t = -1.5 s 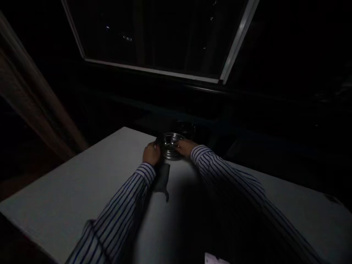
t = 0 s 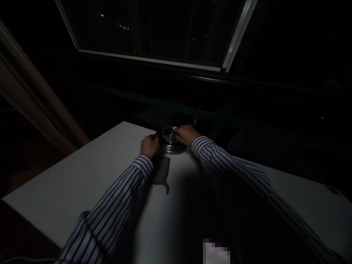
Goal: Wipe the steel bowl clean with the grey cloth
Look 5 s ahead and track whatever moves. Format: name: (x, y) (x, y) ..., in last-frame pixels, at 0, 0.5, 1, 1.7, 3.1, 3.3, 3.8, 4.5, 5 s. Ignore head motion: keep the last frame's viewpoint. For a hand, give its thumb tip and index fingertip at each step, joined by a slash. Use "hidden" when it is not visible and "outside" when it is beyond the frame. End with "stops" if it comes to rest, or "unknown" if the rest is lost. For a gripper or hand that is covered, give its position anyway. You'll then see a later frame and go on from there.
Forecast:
small steel bowl: (171, 135) (171, 135) (171, 133) (175, 142) (220, 186) (224, 193) (224, 195) (224, 192) (223, 189)
left hand: (158, 136)/(159, 137) (162, 139)/(163, 137) (161, 138)/(159, 133) (161, 145)/(163, 144) (206, 183)/(204, 172) (212, 192)/(208, 178) (213, 197)/(210, 188) (213, 197)/(209, 187) (209, 199)/(207, 195)
right hand: (175, 136)/(173, 135) (177, 142)/(174, 141) (190, 139)/(186, 132) (194, 138)/(194, 140) (247, 198)/(239, 187) (253, 207)/(243, 196) (248, 211)/(239, 199) (248, 211)/(243, 198) (250, 215)/(246, 203)

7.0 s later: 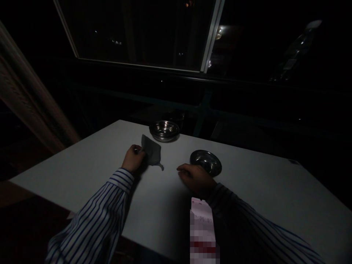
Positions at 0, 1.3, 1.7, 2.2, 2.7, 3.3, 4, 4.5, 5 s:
grey cloth: (151, 151) (195, 172) (197, 169) (209, 167) (235, 165) (248, 167) (250, 167) stops
left hand: (146, 152)/(143, 150) (197, 156)/(198, 153) (189, 145)/(189, 145) (195, 147)/(192, 148) (195, 159)/(194, 163) (197, 160)/(194, 155) (194, 159)/(194, 159) (192, 161)/(196, 163) (194, 162)/(197, 159)
right hand: (181, 174)/(176, 171) (201, 158)/(196, 155) (211, 160)/(209, 160) (222, 163)/(214, 159) (244, 159)/(238, 157) (257, 163)/(253, 162) (260, 165)/(255, 166) stops

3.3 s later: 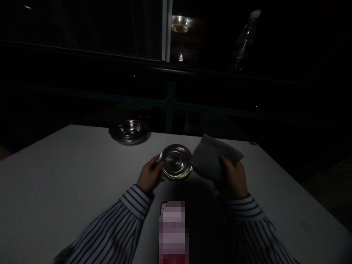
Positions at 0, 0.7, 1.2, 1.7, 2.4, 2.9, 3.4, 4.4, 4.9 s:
small steel bowl: (176, 162) (174, 162) (174, 164) (176, 165) (178, 170) (181, 170) (177, 164) (177, 160) (175, 161)
left hand: (165, 162)/(163, 155) (161, 161)/(163, 160) (160, 163)/(164, 164) (163, 165)/(166, 160) (165, 167)/(165, 168) (170, 172)/(170, 166) (167, 165)/(163, 157) (169, 166)/(164, 156) (167, 164)/(165, 156)

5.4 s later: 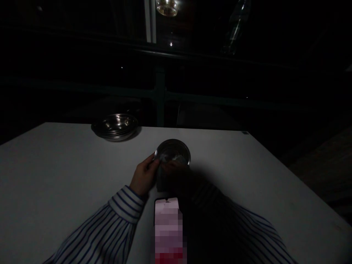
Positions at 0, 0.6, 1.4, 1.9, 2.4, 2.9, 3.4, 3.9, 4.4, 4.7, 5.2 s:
left hand: (162, 160)/(161, 153) (160, 160)/(158, 154) (158, 159)/(158, 155) (158, 160)/(158, 156) (158, 161)/(159, 160) (161, 162)/(162, 161) (160, 163)/(161, 162) (160, 163)/(162, 162) (161, 163)/(162, 162) (160, 163)/(162, 161) (161, 162)/(161, 158)

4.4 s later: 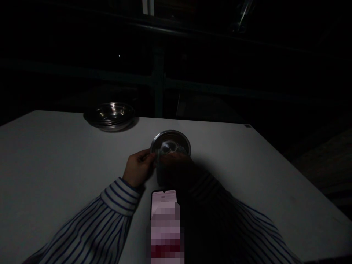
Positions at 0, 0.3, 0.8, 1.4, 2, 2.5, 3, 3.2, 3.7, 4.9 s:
right hand: (162, 169)/(160, 163) (167, 172)/(168, 167) (166, 172)/(167, 167) (167, 173)/(167, 167) (164, 170)/(163, 164) (165, 170)/(163, 164) (166, 172)/(166, 166) (164, 171)/(160, 163) (165, 173)/(162, 165) (166, 173)/(169, 168)

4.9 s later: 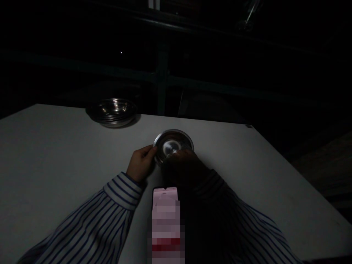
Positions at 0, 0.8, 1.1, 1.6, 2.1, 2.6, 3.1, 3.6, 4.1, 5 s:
right hand: (167, 170)/(170, 165) (164, 168)/(162, 160) (167, 170)/(170, 165) (168, 171)/(168, 164) (168, 170)/(165, 162) (167, 170)/(168, 164) (165, 171)/(166, 166) (165, 172)/(166, 166) (167, 173)/(167, 167) (163, 168)/(161, 161)

